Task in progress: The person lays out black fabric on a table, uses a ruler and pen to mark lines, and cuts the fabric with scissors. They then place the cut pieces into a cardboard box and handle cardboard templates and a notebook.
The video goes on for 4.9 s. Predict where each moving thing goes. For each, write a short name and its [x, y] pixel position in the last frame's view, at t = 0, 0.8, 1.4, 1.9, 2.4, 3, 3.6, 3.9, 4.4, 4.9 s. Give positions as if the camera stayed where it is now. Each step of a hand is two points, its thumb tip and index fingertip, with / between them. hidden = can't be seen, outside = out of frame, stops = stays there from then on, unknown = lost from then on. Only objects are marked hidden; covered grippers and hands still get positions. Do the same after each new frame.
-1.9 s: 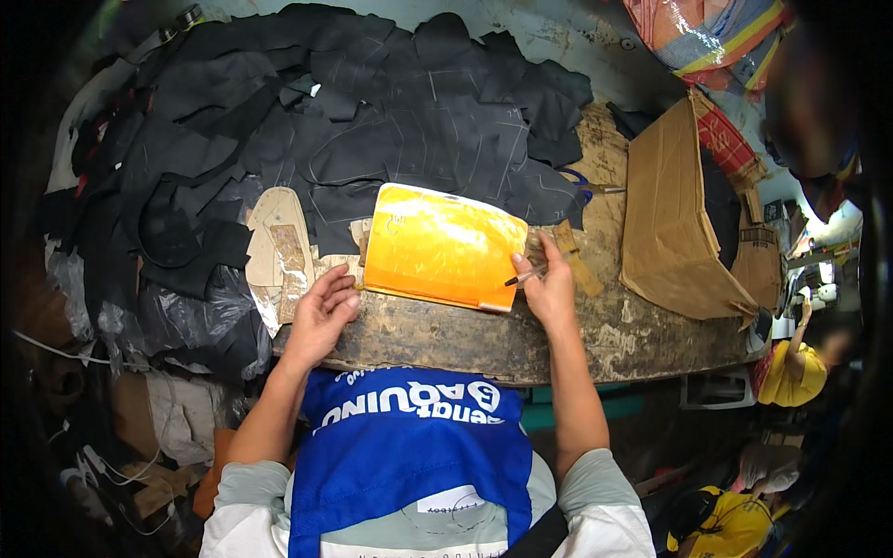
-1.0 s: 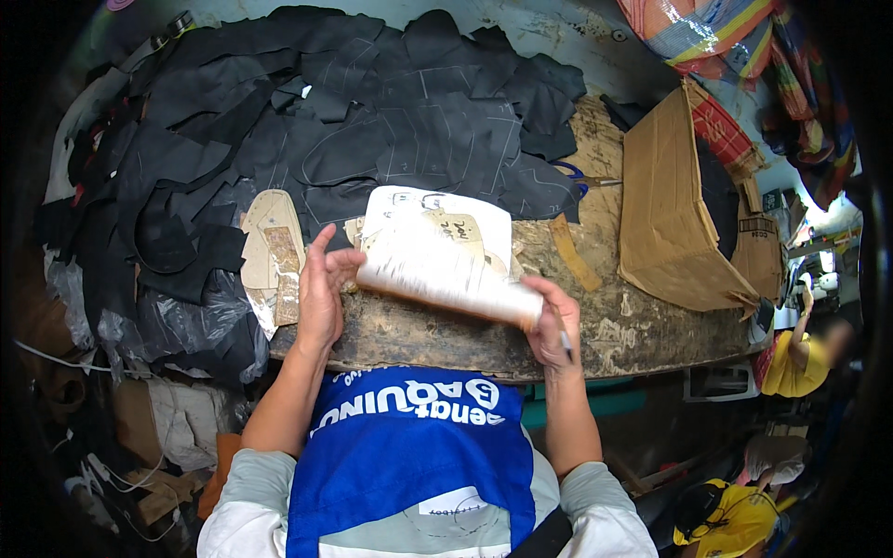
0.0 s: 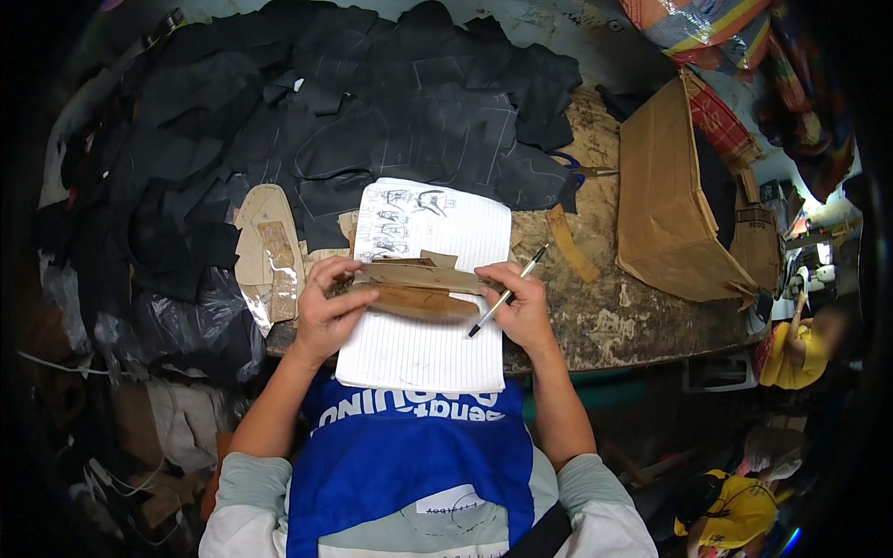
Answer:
ballpoint pen: [508, 292] [513, 298] [501, 332] [569, 323] [480, 279] [533, 290] [543, 314] [578, 307] [600, 326] [585, 339]
curved brown cardboard template: hidden hidden hidden hidden hidden [456, 265] [462, 261] [507, 242] [547, 259] [523, 277]
cardboard template with pale strip: hidden hidden hidden [406, 247] [406, 247] [406, 247] [406, 247] [406, 247] [409, 198] [402, 198]
left hand: [366, 306]/[375, 291] [373, 328]/[362, 306] [384, 336]/[379, 285] [290, 256]/[329, 243] [372, 267]/[371, 251] [362, 384]/[375, 346] [359, 373]/[363, 364] [368, 372]/[375, 355] [390, 247]/[396, 210] [386, 238]/[392, 183]
right hand: [486, 295]/[480, 272] [489, 297]/[484, 284] [482, 318]/[491, 293] [546, 287]/[531, 284] [470, 276]/[463, 262] [514, 279]/[505, 268] [526, 274]/[516, 252] [566, 264]/[558, 242] [589, 287]/[583, 274] [567, 300]/[561, 291]

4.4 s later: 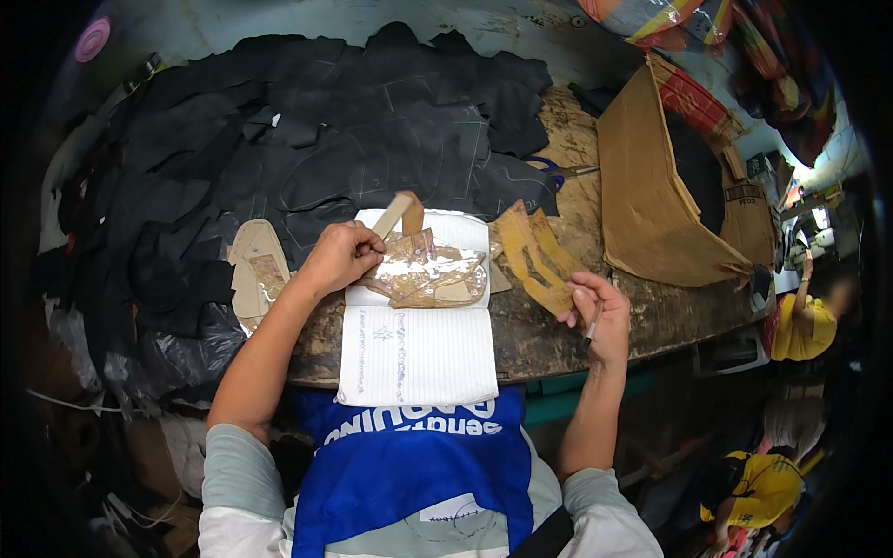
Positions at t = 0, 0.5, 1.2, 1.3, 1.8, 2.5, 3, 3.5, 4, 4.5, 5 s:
notebook with yellow cover: [419, 308] [419, 308] [419, 308] [419, 308] [419, 308] [419, 308] [415, 305] [419, 304] [418, 304] [394, 314] [394, 314]
ballpoint pen: [592, 325] [577, 340] [506, 349] [505, 342] [497, 287] [483, 257] [515, 361] [487, 241] [486, 236] [410, 290] [309, 349]
curved brown cardboard template: [530, 265] [508, 286] [434, 356] [433, 349] [425, 291] [423, 290] hidden hidden hidden hidden hidden
cardboard template with pale strip: [391, 220] [383, 221] [387, 191] [395, 190] [416, 180] [420, 315] hidden hidden hidden hidden hidden
narrow brown cardboard template: [269, 279] [269, 279] [269, 279] [269, 279] [269, 279] [269, 279] [269, 279] [269, 279] [269, 279] [234, 314] [219, 309]
left hand: [377, 269]/[380, 233] [372, 261]/[372, 208] [377, 208]/[347, 197] [397, 203]/[371, 171] [419, 201]/[411, 187] [384, 332]/[338, 241] [372, 354]/[355, 315] [366, 358]/[376, 336] [286, 303]/[222, 274] [257, 304]/[218, 296] [237, 308]/[243, 286]
right hand: [575, 288]/[569, 275] [555, 303]/[549, 295] [487, 344]/[475, 340] [485, 338]/[473, 334] [486, 278]/[477, 262] [464, 250]/[466, 239] [483, 363]/[477, 348] [467, 243]/[482, 217] [469, 237]/[476, 214] [388, 303]/[384, 280] [302, 327]/[300, 311]

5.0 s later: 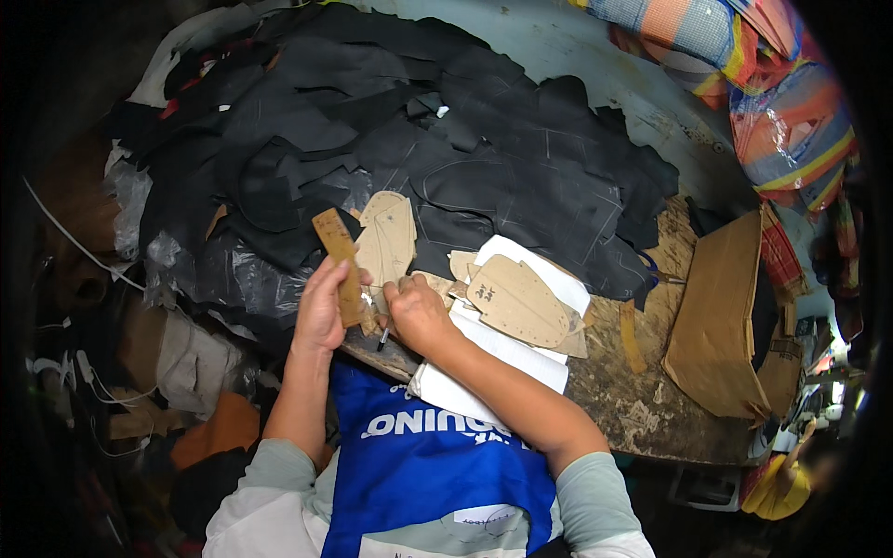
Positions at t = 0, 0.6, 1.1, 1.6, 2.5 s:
ballpoint pen: [386, 332] [478, 295] [467, 322] [562, 315] [499, 299]
narrow brown cardboard template: [340, 261] [362, 247] [375, 253] [533, 255] [473, 255]
wide curved brown cardboard template: [371, 310] [428, 206] [395, 219] [542, 228] [468, 236]
left hand: [342, 264]/[355, 246] [377, 274]/[388, 240] [388, 281]/[402, 250] [389, 268]/[352, 217] [393, 236]/[342, 191]
right hand: [390, 310]/[395, 295] [453, 282]/[447, 252] [436, 314]/[433, 282] [538, 293]/[546, 281] [482, 296]/[488, 283]

